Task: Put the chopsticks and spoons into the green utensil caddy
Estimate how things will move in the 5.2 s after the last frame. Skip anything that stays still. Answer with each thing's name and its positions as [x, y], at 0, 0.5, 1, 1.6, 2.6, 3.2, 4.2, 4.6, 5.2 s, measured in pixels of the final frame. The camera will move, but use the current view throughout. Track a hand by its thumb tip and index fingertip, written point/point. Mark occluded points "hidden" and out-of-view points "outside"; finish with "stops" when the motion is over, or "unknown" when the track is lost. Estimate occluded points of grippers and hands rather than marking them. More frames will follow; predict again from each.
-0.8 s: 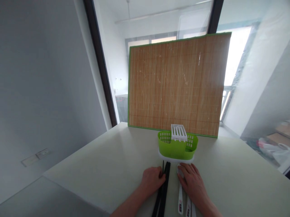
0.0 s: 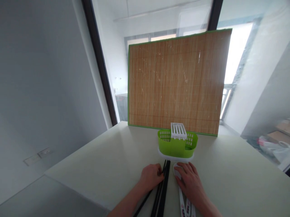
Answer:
pair of black chopsticks: [152, 189] [144, 178] [146, 151] [145, 148] [162, 113] [170, 128] stops
pair of black chopsticks: [161, 190] [161, 190] [161, 190] [161, 190] [161, 190] [161, 190] [161, 190] [161, 182] [137, 174]
left hand: [162, 174]/[160, 174] [148, 170]/[150, 170] [147, 147]/[148, 144] [146, 145]/[147, 143] [163, 113]/[163, 110] [170, 127]/[169, 126] [163, 163]/[162, 161] [159, 180]/[158, 179] [139, 168]/[142, 168]
right hand: [178, 175]/[174, 169] [179, 175]/[174, 171] [176, 177]/[172, 176] [178, 175]/[174, 176] [180, 173]/[176, 173] [179, 173]/[177, 174] [177, 176]/[174, 177] [173, 183]/[169, 182] [173, 185]/[169, 185]

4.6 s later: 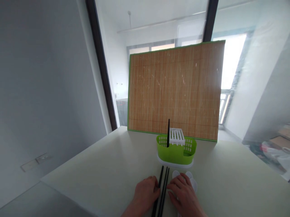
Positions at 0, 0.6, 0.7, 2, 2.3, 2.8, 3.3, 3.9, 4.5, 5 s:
pair of black chopsticks: [158, 190] [134, 182] [135, 179] [150, 159] [160, 166] [172, 169] [174, 171] [162, 123] [166, 133] [167, 133]
left hand: [157, 188]/[156, 187] [137, 175]/[140, 175] [138, 175]/[140, 174] [153, 160]/[152, 160] [165, 168]/[164, 167] [176, 170]/[176, 169] [177, 172]/[178, 170] [164, 121]/[162, 120] [167, 131]/[166, 130] [168, 132]/[167, 129]
right hand: [171, 191]/[167, 190] [171, 194]/[167, 193] [170, 193]/[167, 193] [172, 191]/[167, 190] [168, 194]/[167, 180] [171, 191]/[172, 193] [172, 194]/[170, 194] [174, 184]/[172, 186] [173, 185]/[172, 188] [174, 185]/[172, 188]

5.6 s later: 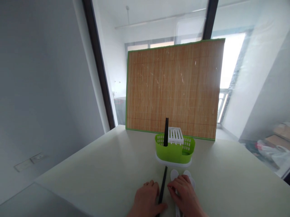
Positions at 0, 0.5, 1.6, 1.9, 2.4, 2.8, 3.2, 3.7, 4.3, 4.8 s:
pair of black chopsticks: [162, 191] [150, 187] [167, 177] [166, 176] [159, 122] [162, 131] stops
white plastic spoon: [174, 176] [174, 176] [174, 176] [174, 176] [174, 176] [174, 176] [174, 176] [174, 176] [175, 184] [173, 185]
left hand: [162, 204]/[158, 196] [145, 192]/[146, 194] [169, 180]/[170, 179] [167, 174]/[168, 173] [160, 119]/[159, 118] [164, 129]/[163, 129] [165, 131]/[164, 130] [156, 128]/[155, 126] [173, 172]/[173, 167] [170, 170]/[170, 173]
right hand: [170, 187]/[169, 190] [168, 192]/[166, 193] [166, 195]/[167, 197] [166, 195]/[167, 194] [170, 190]/[166, 185] [170, 190]/[167, 189] [170, 189]/[167, 191] [171, 187]/[169, 189] [175, 180]/[172, 180] [175, 181]/[175, 183]

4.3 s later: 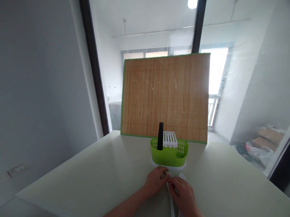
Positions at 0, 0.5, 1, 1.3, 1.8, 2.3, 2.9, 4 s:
white plastic spoon: [170, 188] [168, 190] [164, 185] [154, 166] [154, 136] [157, 141] stops
white plastic spoon: [182, 177] [182, 177] [182, 177] [182, 177] [182, 177] [182, 177] [182, 177] [174, 185]
left hand: [169, 176]/[168, 171] [166, 175]/[166, 178] [160, 177]/[165, 172] [148, 156]/[151, 152] [153, 128]/[152, 129] [156, 135]/[155, 136] [160, 152]/[162, 149] [172, 172]/[172, 173]
right hand: [171, 184]/[168, 184] [171, 185]/[171, 187] [162, 194]/[164, 199] [163, 195]/[161, 189] [166, 190]/[164, 186] [167, 190]/[164, 187] [170, 187]/[169, 190] [170, 187]/[173, 193]

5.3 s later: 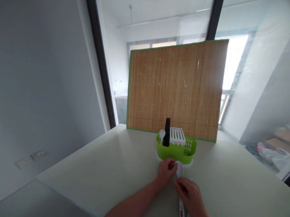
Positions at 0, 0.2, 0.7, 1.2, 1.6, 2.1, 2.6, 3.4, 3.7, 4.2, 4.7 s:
white plastic spoon: [180, 180] [179, 178] [161, 128] [162, 135] stops
white plastic spoon: [193, 184] [193, 184] [193, 184] [193, 184] [193, 184] [193, 184] [191, 196] [162, 128] [163, 135] stops
left hand: [177, 164]/[177, 166] [175, 160]/[174, 162] [156, 119]/[156, 119] [161, 130]/[160, 130] [161, 132]/[161, 130] [164, 140]/[164, 136] [194, 187]/[193, 183] [158, 119]/[158, 117] [162, 129]/[162, 127] [162, 134]/[160, 130] [172, 178]/[168, 180]
right hand: [176, 183]/[178, 190] [176, 183]/[178, 190] [176, 183]/[178, 190] [176, 183]/[178, 189] [175, 182]/[178, 189] [182, 177]/[182, 183] [197, 169]/[194, 172] [194, 170]/[192, 174] [193, 169]/[191, 172] [192, 170]/[190, 174] [185, 173]/[184, 175]

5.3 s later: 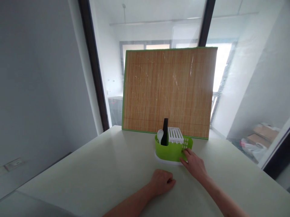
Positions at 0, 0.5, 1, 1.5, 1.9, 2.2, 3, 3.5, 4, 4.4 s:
green utensil caddy: [174, 149] [177, 148] [205, 146] [226, 146] [229, 144] stops
pair of black chopsticks: [167, 132] [171, 131] [198, 129] [217, 128] [220, 128] stops
pair of black chopsticks: [165, 132] [169, 131] [196, 129] [216, 128] [219, 128] stops
pair of black chopsticks: [164, 132] [168, 131] [195, 129] [215, 128] [218, 128] stops
white plastic spoon: [160, 136] [164, 135] [192, 133] [211, 132] [214, 131] stops
white plastic spoon: [160, 136] [164, 136] [191, 133] [211, 133] [213, 132] stops
white plastic spoon: [159, 136] [163, 136] [191, 133] [210, 133] [213, 132] stops
right hand: [183, 157]/[183, 153] [184, 153]/[188, 155] [213, 152]/[216, 153] [233, 152]/[235, 152] [238, 155]/[238, 153] [195, 174]/[198, 179] [175, 193]/[176, 193] [175, 193]/[176, 193] [175, 193]/[177, 193] [185, 176]/[190, 183]

